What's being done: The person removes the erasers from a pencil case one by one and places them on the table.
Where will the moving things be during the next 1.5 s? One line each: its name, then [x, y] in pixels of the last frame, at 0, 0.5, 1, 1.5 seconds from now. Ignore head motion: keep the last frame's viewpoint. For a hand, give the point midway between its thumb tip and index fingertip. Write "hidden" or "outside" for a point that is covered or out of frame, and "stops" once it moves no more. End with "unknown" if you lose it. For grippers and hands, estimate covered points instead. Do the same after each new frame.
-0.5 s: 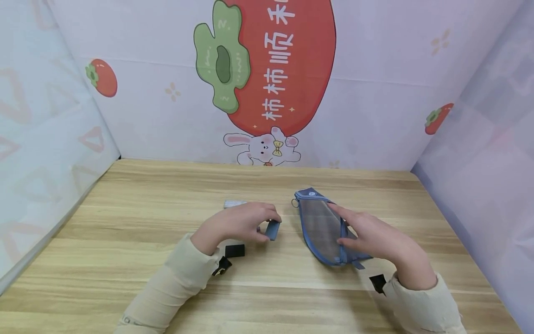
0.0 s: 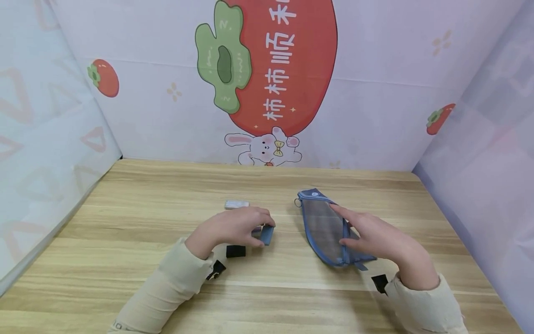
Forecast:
blue eraser: [267, 235] [264, 240] [260, 246] [259, 249]
left hand: [270, 239] [267, 245] [263, 251] [261, 255]
right hand: [337, 224] [334, 226] [332, 230] [327, 236]

